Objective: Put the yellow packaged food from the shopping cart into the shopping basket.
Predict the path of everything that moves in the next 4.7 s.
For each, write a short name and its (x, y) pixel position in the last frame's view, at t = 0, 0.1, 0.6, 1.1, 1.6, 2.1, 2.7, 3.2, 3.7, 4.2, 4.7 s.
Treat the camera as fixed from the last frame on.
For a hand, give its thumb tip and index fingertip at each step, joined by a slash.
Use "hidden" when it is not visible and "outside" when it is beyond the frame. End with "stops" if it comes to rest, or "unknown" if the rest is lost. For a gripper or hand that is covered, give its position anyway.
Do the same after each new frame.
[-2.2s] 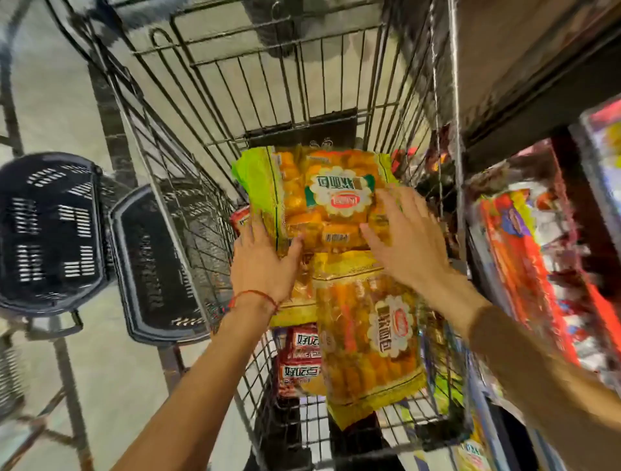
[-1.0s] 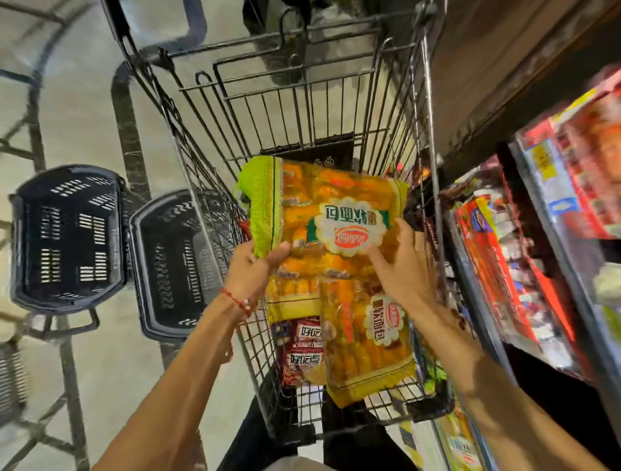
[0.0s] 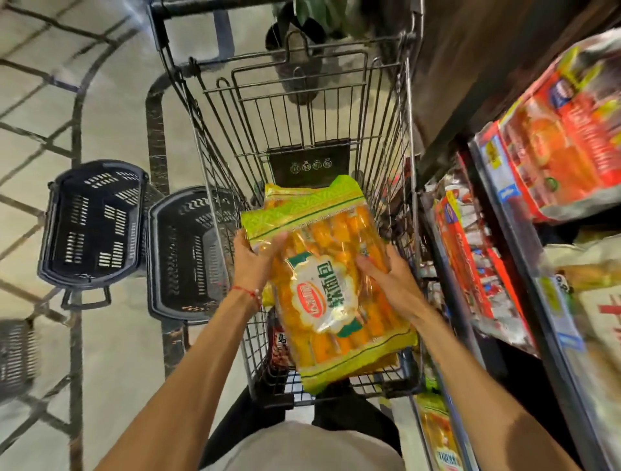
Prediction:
green-edged bag of bread rolls: (328, 284) (327, 285) (286, 351) (178, 385) (111, 315) (149, 255) (210, 250) (218, 255) (221, 260) stops
left hand: (290, 234)/(261, 228) (292, 247)/(264, 240) (259, 352)/(253, 309) (136, 383)/(147, 339) (87, 318)/(84, 294) (139, 262)/(132, 253) (209, 264)/(192, 252) (213, 273)/(202, 258) (163, 272)/(160, 250) (112, 303)/(112, 267) (84, 369)/(100, 322)
right hand: (357, 252)/(365, 239) (361, 260)/(368, 241) (323, 342)/(361, 301) (187, 388)/(243, 326) (100, 306)/(167, 274) (159, 257)/(168, 243) (220, 262)/(233, 243) (230, 270)/(240, 251) (177, 268)/(187, 246) (123, 306)/(139, 267) (132, 374)/(158, 334)

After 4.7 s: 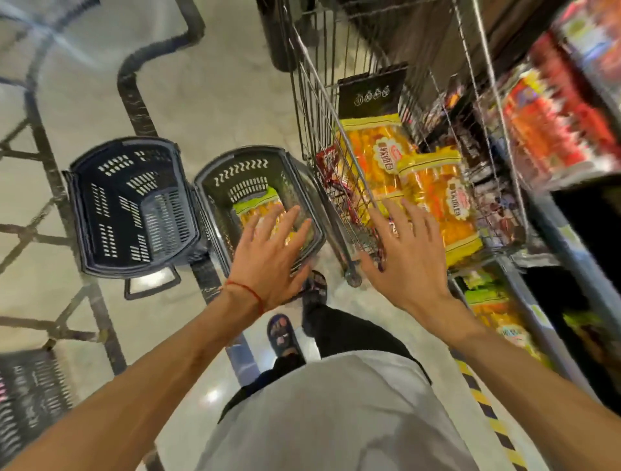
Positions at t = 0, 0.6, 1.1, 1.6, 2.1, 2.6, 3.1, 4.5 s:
yellow bag of bread rolls: (441, 204) (441, 204) (441, 204) (442, 198) (429, 204) (447, 200) (459, 224) (264, 207)
left hand: (310, 260)/(302, 222) (445, 228)/(435, 189) (466, 209)/(446, 185) (448, 209)/(405, 194) (419, 209)/(385, 194) (433, 200)/(399, 186) (428, 228)/(386, 207) (257, 211)/(232, 211)
right hand: (363, 247)/(378, 205) (489, 223)/(499, 187) (505, 204)/(507, 174) (481, 205)/(483, 184) (452, 201)/(463, 185) (479, 184)/(478, 175) (495, 198)/(489, 176) (275, 195)/(288, 191)

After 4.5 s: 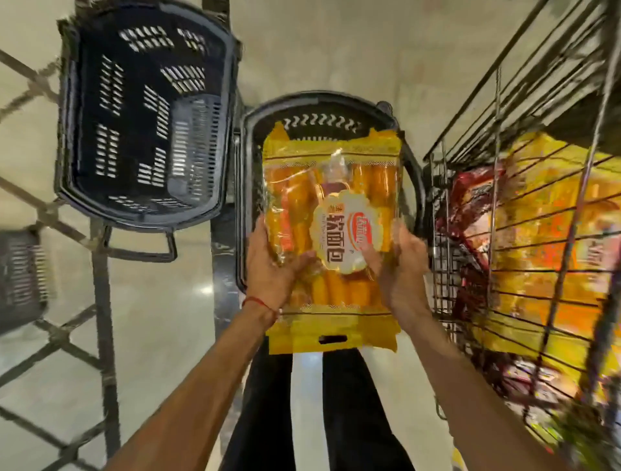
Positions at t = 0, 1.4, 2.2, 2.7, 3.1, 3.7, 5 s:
yellow bag of bread rolls: (332, 238) (319, 214) stops
yellow bag of bread rolls: (558, 253) (558, 253) (558, 253) (558, 253) (558, 253) (558, 253) outside
left hand: (318, 248)/(278, 217) (316, 288)/(306, 245) outside outside outside outside outside
right hand: (361, 239)/(381, 222) (354, 316)/(357, 272) outside outside outside outside outside

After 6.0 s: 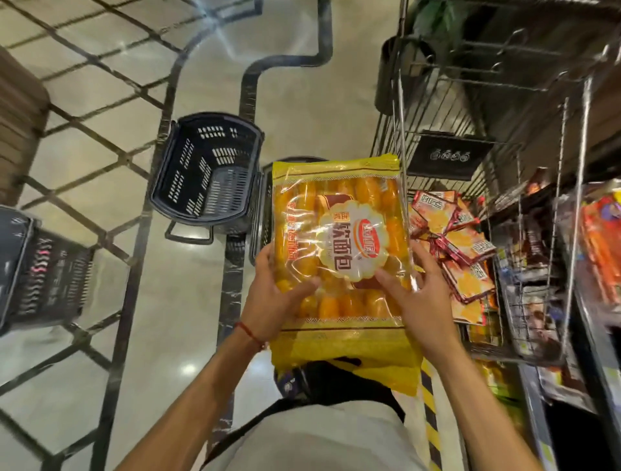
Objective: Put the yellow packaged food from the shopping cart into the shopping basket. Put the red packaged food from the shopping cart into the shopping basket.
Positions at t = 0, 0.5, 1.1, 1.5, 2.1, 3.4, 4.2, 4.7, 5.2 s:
yellow bag of bread rolls: (343, 267) (307, 193) (298, 218) (304, 226) stops
left hand: (320, 279)/(283, 240) (294, 206)/(264, 190) (292, 226)/(278, 216) (297, 237)/(281, 224) (295, 221)/(288, 204) (360, 252)/(376, 211) (480, 301)/(474, 264) (463, 307)/(449, 278) (448, 303)/(436, 281)
right hand: (377, 269)/(408, 235) (329, 204)/(352, 186) (314, 228)/(326, 216) (314, 233)/(323, 224) (310, 227)/(320, 214) (395, 272)/(428, 249) (535, 316)/(548, 284) (514, 306)/(516, 278) (494, 289)/(490, 271)

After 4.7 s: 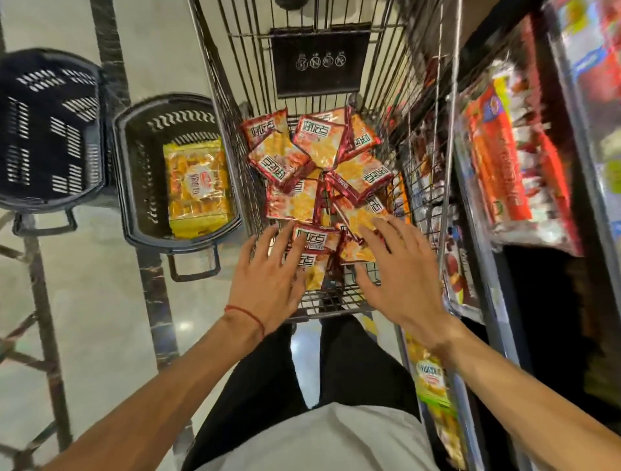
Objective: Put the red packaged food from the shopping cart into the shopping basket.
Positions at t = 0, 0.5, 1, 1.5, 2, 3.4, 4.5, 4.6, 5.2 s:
red biscuit packet: (314, 242) (314, 242) (314, 242) (316, 213) (305, 213) (111, 419) outside outside outside
red biscuit packet: (359, 177) (359, 177) (359, 177) (361, 175) (357, 181) (191, 387) outside outside outside
left hand: (302, 271)/(292, 237) (324, 254)/(314, 230) (317, 263)/(314, 242) (316, 187)/(295, 189) (299, 190)/(287, 194) (65, 441)/(59, 418) outside outside outside
right hand: (359, 259)/(365, 223) (366, 231)/(368, 208) (368, 234)/(369, 211) (364, 187)/(382, 187) (359, 189)/(376, 180) (156, 410)/(191, 347) outside outside outside

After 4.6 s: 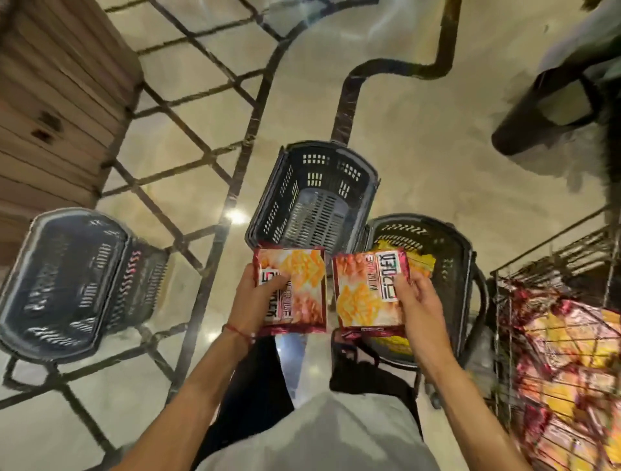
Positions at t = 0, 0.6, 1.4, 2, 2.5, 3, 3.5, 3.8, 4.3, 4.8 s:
red biscuit packet: (291, 289) (285, 199) (309, 197) (310, 201) stops
red biscuit packet: (371, 292) (342, 207) (334, 203) (332, 208) (330, 213) stops
left hand: (290, 279)/(280, 265) (283, 188)/(277, 188) (305, 190)/(300, 191) (308, 202)/(302, 195) (308, 211)/(309, 200) (314, 215)/(318, 197) (321, 262)/(334, 229) (341, 328)/(360, 286) outside outside
right hand: (397, 274)/(393, 268) (353, 209)/(356, 207) (339, 204)/(347, 204) (334, 209)/(345, 208) (326, 221)/(333, 211) (338, 223)/(355, 208) (351, 279)/(385, 258) (364, 360)/(416, 339) outside outside

